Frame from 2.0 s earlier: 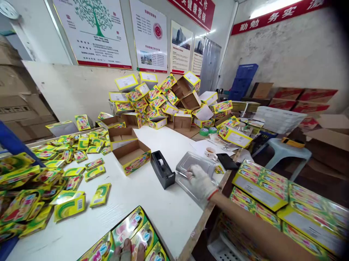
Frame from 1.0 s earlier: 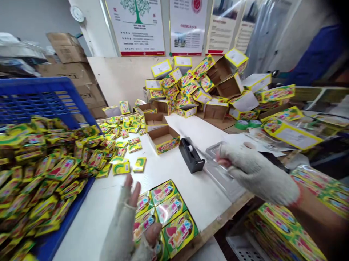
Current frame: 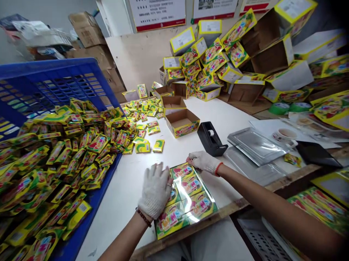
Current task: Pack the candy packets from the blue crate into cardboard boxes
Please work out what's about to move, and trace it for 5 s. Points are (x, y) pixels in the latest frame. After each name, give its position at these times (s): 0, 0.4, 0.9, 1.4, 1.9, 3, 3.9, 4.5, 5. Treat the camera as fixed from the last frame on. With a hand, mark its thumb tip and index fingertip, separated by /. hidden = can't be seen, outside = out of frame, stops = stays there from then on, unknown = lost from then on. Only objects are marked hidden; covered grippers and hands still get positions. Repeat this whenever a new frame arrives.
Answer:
filled yellow candy box: (183, 201) (183, 201) (183, 201) (183, 201) (183, 201) (183, 201) (183, 189) (181, 166) (178, 167)
clear plastic lid: (183, 197) (181, 196) (181, 194) (181, 193) (182, 194) (182, 194) (181, 189) (180, 166) (179, 166)
left hand: (172, 178)/(173, 171) (208, 191)/(202, 169) (212, 194)/(202, 173) (210, 194)/(201, 174) (212, 195)/(201, 172) (199, 187)/(202, 168) (176, 214)/(185, 211) (180, 193)/(190, 184) (173, 203)/(184, 192)
right hand: (189, 163)/(188, 165) (207, 192)/(200, 179) (230, 157)/(227, 157) (225, 144)/(226, 148) (227, 158)/(229, 162) (205, 185)/(207, 187) (227, 143)/(227, 147) (225, 156)/(225, 162) (213, 177)/(216, 184)

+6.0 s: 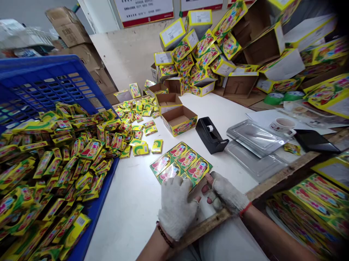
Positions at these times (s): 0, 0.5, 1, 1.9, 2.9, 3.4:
filled yellow candy box: (181, 167) (175, 169) (175, 170) (179, 162) (179, 161) (178, 159)
clear plastic lid: (181, 165) (175, 167) (175, 168) (179, 159) (179, 158) (178, 155)
left hand: (189, 189)/(187, 183) (166, 202)/(168, 189) (165, 204)/(171, 200) (175, 192)/(181, 190) (188, 181)/(185, 182) (160, 156)/(163, 156)
right hand: (203, 174)/(204, 180) (186, 175)/(180, 163) (204, 172)/(197, 163) (221, 152)/(223, 155) (190, 186)/(191, 191) (194, 155)/(199, 146)

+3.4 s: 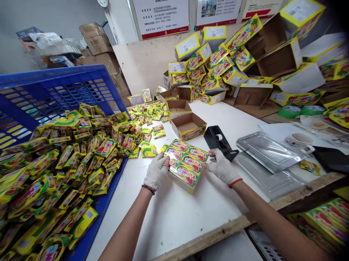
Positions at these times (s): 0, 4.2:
open cardboard display box: (189, 126) (149, 193)
left hand: (168, 160)/(171, 161) (126, 211)/(131, 202)
right hand: (202, 162)/(208, 154) (81, 184)/(37, 165)

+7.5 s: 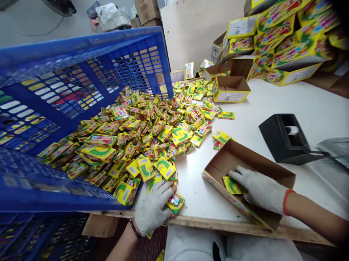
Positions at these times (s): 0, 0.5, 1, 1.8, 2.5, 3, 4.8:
open cardboard display box: (248, 185) (248, 185) (241, 181) (257, 189) stops
small stack of yellow candy packets: (233, 186) (231, 181) (237, 190) (230, 201) (233, 206) stops
yellow candy packet: (174, 202) (208, 191) hidden hidden hidden hidden hidden
small stack of yellow candy packets: hidden (183, 161) (183, 161) (183, 161) (217, 172) (206, 170) (230, 183)
small stack of yellow candy packets: hidden hidden hidden hidden (169, 170) (162, 161) (216, 166)
left hand: (169, 208)/(178, 189) (200, 194)/(205, 170) (211, 187)/(203, 172) (201, 187)/(205, 174) (182, 179)/(174, 159) (157, 167)/(160, 156) (209, 183)/(204, 163)
right hand: (251, 191)/(231, 179) (231, 182)/(219, 176) (257, 190)/(241, 181) (229, 202)/(221, 194) (217, 173)/(215, 172) (207, 169)/(205, 170) (228, 161)/(220, 149)

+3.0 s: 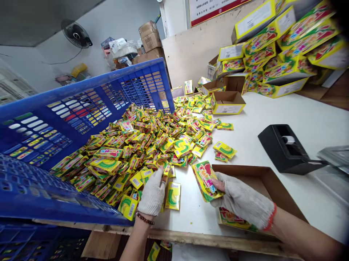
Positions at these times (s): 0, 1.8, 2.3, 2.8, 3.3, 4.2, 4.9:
small stack of yellow candy packets: (207, 181) (227, 192) stops
small stack of yellow candy packets: (165, 173) (216, 177) (225, 177) (216, 181) (214, 180) (210, 180) (210, 180)
small stack of yellow candy packets: hidden (184, 149) (183, 146) (183, 147) (205, 168) (233, 217) (219, 217)
left hand: (161, 179)/(163, 168) (212, 194)/(205, 174) (185, 156)/(183, 152) (187, 154)/(182, 152) (198, 172)/(203, 171) (239, 231)/(246, 244) (169, 202)/(171, 190)
right hand: (208, 180)/(207, 181) (227, 171)/(220, 160) (239, 176)/(231, 169) (229, 180)/(224, 177) (226, 186)/(220, 185) (223, 177)/(218, 176) (220, 181)/(209, 179)

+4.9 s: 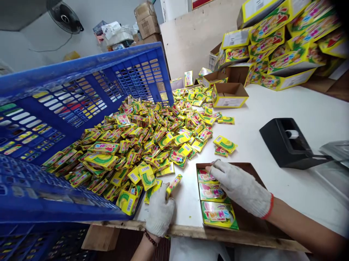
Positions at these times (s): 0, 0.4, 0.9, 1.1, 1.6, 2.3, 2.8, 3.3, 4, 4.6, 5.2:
small stack of yellow candy packets: (173, 186) (197, 161) (202, 166) (210, 166) (221, 184) (261, 210) (258, 218) (244, 218) (256, 215) stops
small stack of yellow candy packets: hidden hidden hidden hidden hidden (167, 173) (167, 173) (166, 173) (209, 168) (244, 194) (244, 194)
yellow candy packet: hidden hidden hidden hidden hidden hidden hidden hidden (196, 198) (186, 191) (208, 178)
left hand: (168, 197)/(170, 184) (175, 171)/(180, 152) (177, 160)/(182, 155) (175, 163)/(180, 162) (204, 189)/(212, 175) (224, 228)/(228, 230) (230, 232)/(232, 230) (164, 174)/(166, 169) (203, 166)/(192, 152) (185, 200)/(183, 177) (205, 192)/(200, 164)
right hand: (220, 176)/(208, 174) (208, 168)/(198, 155) (217, 168)/(209, 167) (223, 168)/(214, 166) (234, 189)/(222, 184) (256, 208)/(257, 202) (243, 220)/(248, 209) (253, 223)/(240, 213) (221, 164)/(221, 153) (244, 190)/(234, 187) (220, 178)/(217, 175)

